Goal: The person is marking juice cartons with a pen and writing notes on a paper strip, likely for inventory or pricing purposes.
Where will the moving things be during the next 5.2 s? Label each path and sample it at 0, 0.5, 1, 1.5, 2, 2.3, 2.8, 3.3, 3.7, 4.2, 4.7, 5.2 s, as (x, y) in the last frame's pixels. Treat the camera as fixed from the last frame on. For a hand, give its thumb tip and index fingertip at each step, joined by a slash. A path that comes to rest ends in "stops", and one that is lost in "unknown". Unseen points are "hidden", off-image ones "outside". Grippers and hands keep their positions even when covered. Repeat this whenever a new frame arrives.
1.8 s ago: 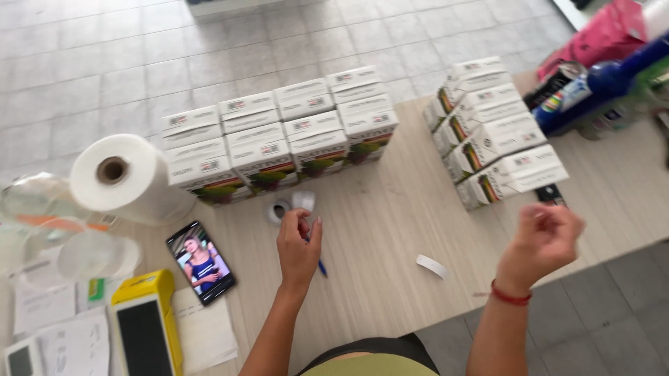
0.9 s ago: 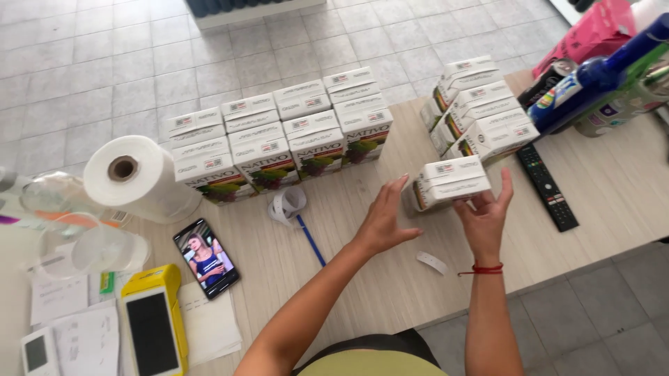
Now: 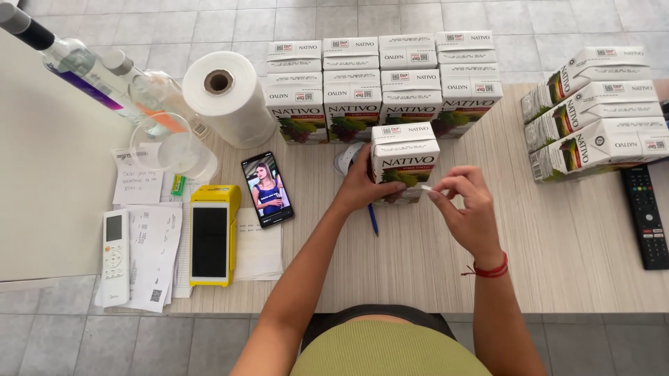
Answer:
Nativo juice carton: (405, 160) (402, 150) (401, 148) (401, 148) (402, 150) (412, 173) (514, 144) (531, 71) (515, 56) stops
left hand: (407, 187)/(388, 146) (400, 180)/(385, 142) (398, 178)/(383, 140) (397, 179)/(383, 140) (397, 180)/(385, 143) (407, 201)/(396, 161) (434, 208)/(439, 183) (412, 236)/(417, 227) (412, 244)/(417, 234) stops
right hand: (429, 191)/(435, 191) (401, 165)/(404, 169) (392, 151)/(393, 156) (398, 149)/(413, 152) (391, 163)/(410, 164) (393, 214)/(449, 178) (468, 163)/(534, 154) (481, 99)/(550, 76) (487, 95)/(525, 67) (480, 90)/(550, 56) (524, 61)/(503, 28) (527, 59)/(502, 32)

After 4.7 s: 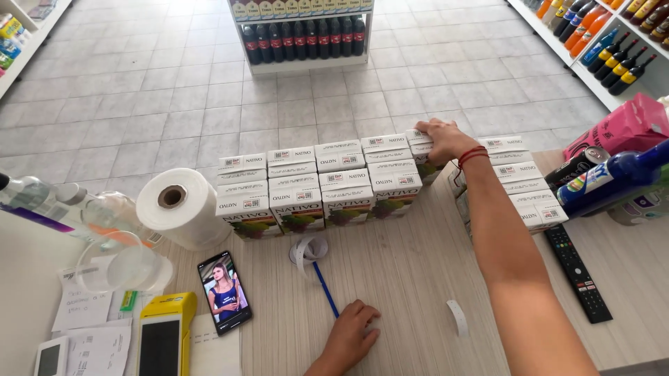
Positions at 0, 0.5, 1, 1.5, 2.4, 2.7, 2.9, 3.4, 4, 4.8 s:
Nativo juice carton: (526, 214) (526, 214) (526, 214) (468, 239) (382, 238) stops
roll of white label strip: (308, 251) (308, 251) (308, 251) (308, 251) (311, 251) (310, 256) (311, 261) stops
blue pen: (325, 288) (325, 288) (325, 288) (325, 288) (325, 288) (321, 289) (329, 300) (364, 352) (368, 345) (379, 341)
left hand: (376, 330)/(379, 319) (378, 332)/(380, 319) (376, 335)/(379, 322) (378, 335)/(381, 324) (310, 275)/(292, 263) (315, 295)/(298, 283) (313, 312)/(310, 306) (334, 335)/(336, 322) (347, 330)/(347, 317) (334, 299)/(337, 294)
right hand: (435, 157)/(415, 132) (437, 156)/(415, 136) (501, 229)/(578, 196) (445, 256)/(506, 229) (338, 308)/(356, 280) (326, 303)/(340, 307) (341, 315)/(348, 323) (363, 334)/(360, 335) (350, 333)/(357, 341) (360, 337)/(373, 345)

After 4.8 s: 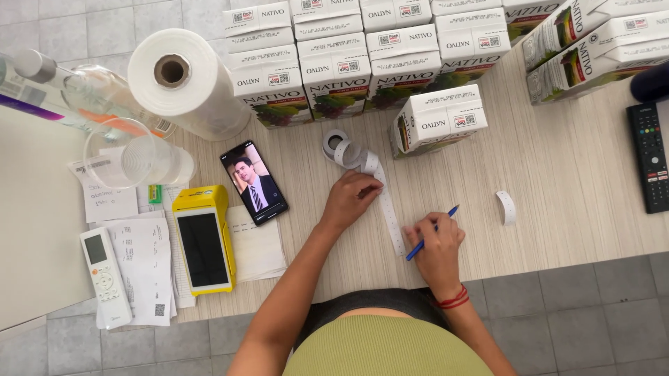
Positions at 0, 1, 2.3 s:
blue pen: (432, 233) (412, 217) (411, 217)
right hand: (406, 227)/(418, 234) (387, 197)/(390, 203) (387, 198)/(390, 204)

